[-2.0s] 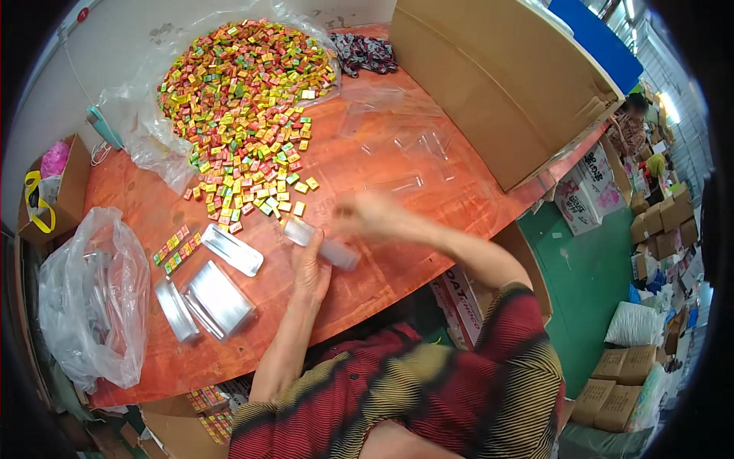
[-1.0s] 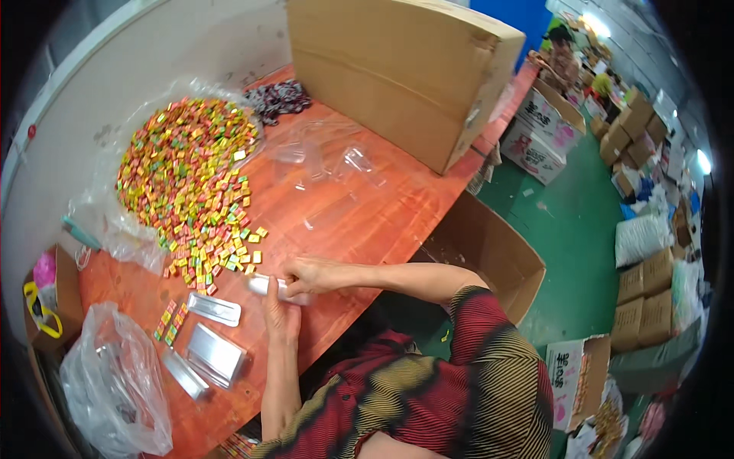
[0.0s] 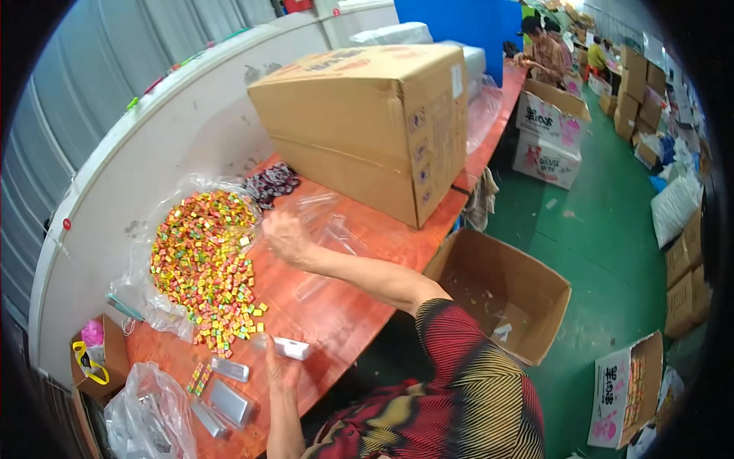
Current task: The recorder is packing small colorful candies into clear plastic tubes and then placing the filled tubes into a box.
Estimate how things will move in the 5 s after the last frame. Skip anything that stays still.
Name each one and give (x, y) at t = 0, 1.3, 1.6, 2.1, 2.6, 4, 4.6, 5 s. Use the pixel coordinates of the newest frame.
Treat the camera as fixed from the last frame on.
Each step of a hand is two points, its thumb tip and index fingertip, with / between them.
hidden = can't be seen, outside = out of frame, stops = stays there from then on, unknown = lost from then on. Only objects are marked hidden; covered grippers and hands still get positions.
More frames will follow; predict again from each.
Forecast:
stack of clear plastic trays: (282, 347) (294, 341) (281, 340) (290, 343) (284, 334) (285, 335) (310, 330) (303, 337)
left hand: (268, 342)/(275, 339) (290, 335)/(296, 332) (277, 334)/(280, 329) (287, 335)/(292, 335) (285, 329)/(286, 324) (287, 328)/(287, 323) (311, 325)/(318, 321) (310, 333)/(315, 326)
right hand: (269, 258)/(264, 248) (290, 245)/(295, 243) (291, 343)/(299, 339) (292, 244)/(296, 242) (295, 335)/(305, 336) (300, 336)/(310, 334) (353, 248)/(363, 245) (317, 340)/(328, 343)

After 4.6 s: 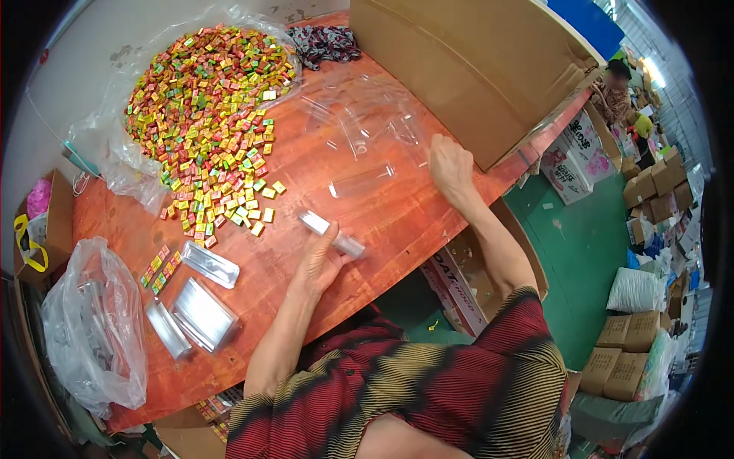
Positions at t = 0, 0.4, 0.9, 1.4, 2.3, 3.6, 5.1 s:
stack of clear plastic trays: (331, 233) (324, 240) (337, 250) (331, 254) (340, 254) (332, 244) (314, 242)
left hand: (337, 228)/(342, 224) (337, 239)/(339, 230) (353, 247)/(347, 240) (341, 252)/(338, 242) (351, 252)/(350, 242) (342, 239)/(344, 234) (325, 239)/(325, 229)
right hand: (419, 157)/(430, 160) (345, 251)/(352, 257) (397, 221)/(407, 219) (353, 267)/(361, 272) (363, 263)/(372, 271) (369, 226)/(375, 220) (334, 249)/(345, 257)

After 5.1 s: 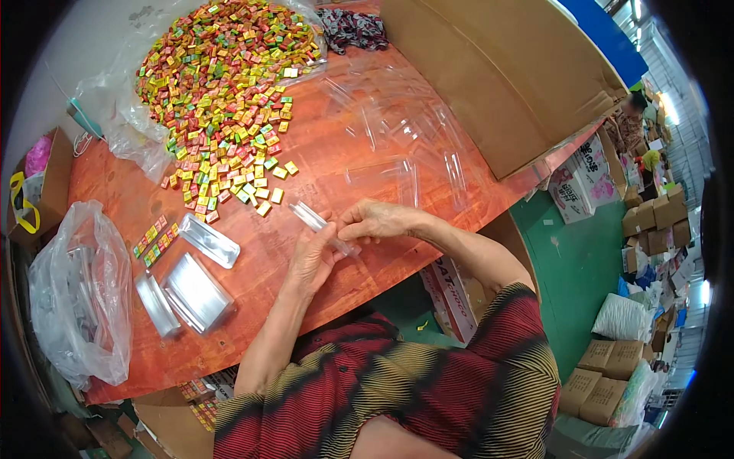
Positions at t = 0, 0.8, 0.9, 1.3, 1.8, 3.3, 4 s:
thin stack of clear plastic trays: (209, 241) (209, 241) (209, 241) (209, 241) (209, 241) (230, 251) (296, 217)
left hand: (335, 226)/(336, 216) (331, 221)/(333, 211) (331, 221)/(334, 212) (324, 218)/(333, 210) (335, 221)/(342, 217) (264, 292)/(251, 274) (310, 213)/(305, 204)
right hand: (344, 238)/(354, 248) (334, 238)/(339, 240) (342, 231)/(347, 237) (364, 182)/(371, 169) (362, 203)/(370, 206) (265, 255)/(263, 244) (321, 223)/(327, 231)

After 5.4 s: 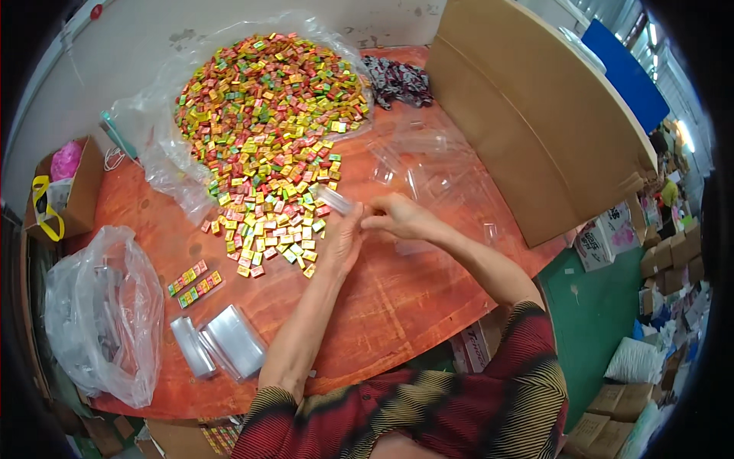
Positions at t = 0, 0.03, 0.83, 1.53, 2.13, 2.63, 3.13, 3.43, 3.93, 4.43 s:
thin stack of clear plastic trays: (347, 209) (349, 209) (363, 210) (363, 207) (360, 211) (385, 222) (379, 221) (373, 221) (357, 226) (364, 226)
left hand: (360, 207)/(358, 202) (360, 207)/(359, 201) (372, 206)/(363, 192) (375, 201)/(376, 198) (365, 204)/(366, 202) (391, 214)/(392, 213) (380, 213)/(388, 210) (368, 216)/(380, 213) (346, 214)/(366, 212) (356, 217)/(365, 214)
right hand: (367, 224)/(373, 221) (369, 223)/(374, 224) (375, 221)/(381, 224) (378, 224)/(386, 220) (387, 173)/(402, 170) (435, 184)/(446, 190) (393, 244)/(397, 244) (389, 241)/(391, 242) (379, 202)/(389, 194) (386, 227)/(392, 232)

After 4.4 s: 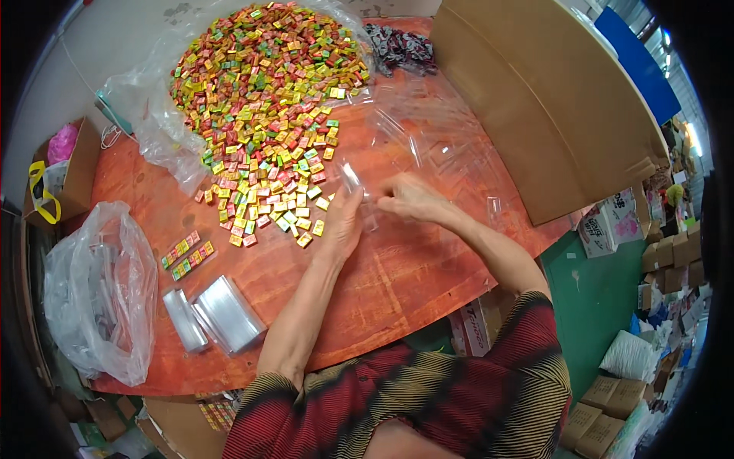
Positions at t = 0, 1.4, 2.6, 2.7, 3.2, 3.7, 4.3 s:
thick stack of clear plastic trays: (232, 313) (232, 313) (232, 313) (233, 311) (295, 304) (300, 295) (303, 301)
left hand: (350, 186)/(360, 183) (367, 194)/(364, 180) (221, 325)/(205, 316) (236, 325)/(216, 317) (286, 296)/(279, 281) (300, 284)/(296, 262) (285, 289)/(307, 266)
right hand: (382, 196)/(388, 202) (374, 215)/(376, 211) (261, 294)/(261, 268) (250, 299)/(250, 269) (313, 294)/(310, 268) (322, 294)/(319, 259) (318, 319)/(319, 284)

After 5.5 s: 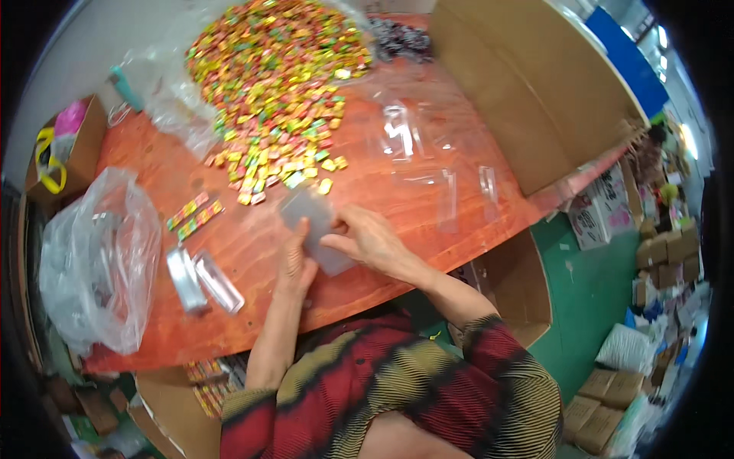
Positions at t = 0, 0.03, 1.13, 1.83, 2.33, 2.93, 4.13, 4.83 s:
thick stack of clear plastic trays: (318, 231) (317, 229) (334, 210) (353, 213) (366, 211) (361, 218) (375, 227) (343, 244)
left hand: (307, 221)/(310, 204) (307, 219)/(309, 202) (318, 197)/(323, 186) (336, 196)/(342, 188) (352, 192)/(355, 182) (348, 199)/(352, 188) (361, 208)/(370, 205) (326, 223)/(336, 214)
right hand: (331, 235)/(340, 226) (331, 234)/(340, 227) (347, 218)/(355, 213) (377, 220)/(381, 225) (403, 195)/(409, 190) (432, 182)/(439, 184) (407, 221)/(415, 220) (393, 230)/(404, 227)

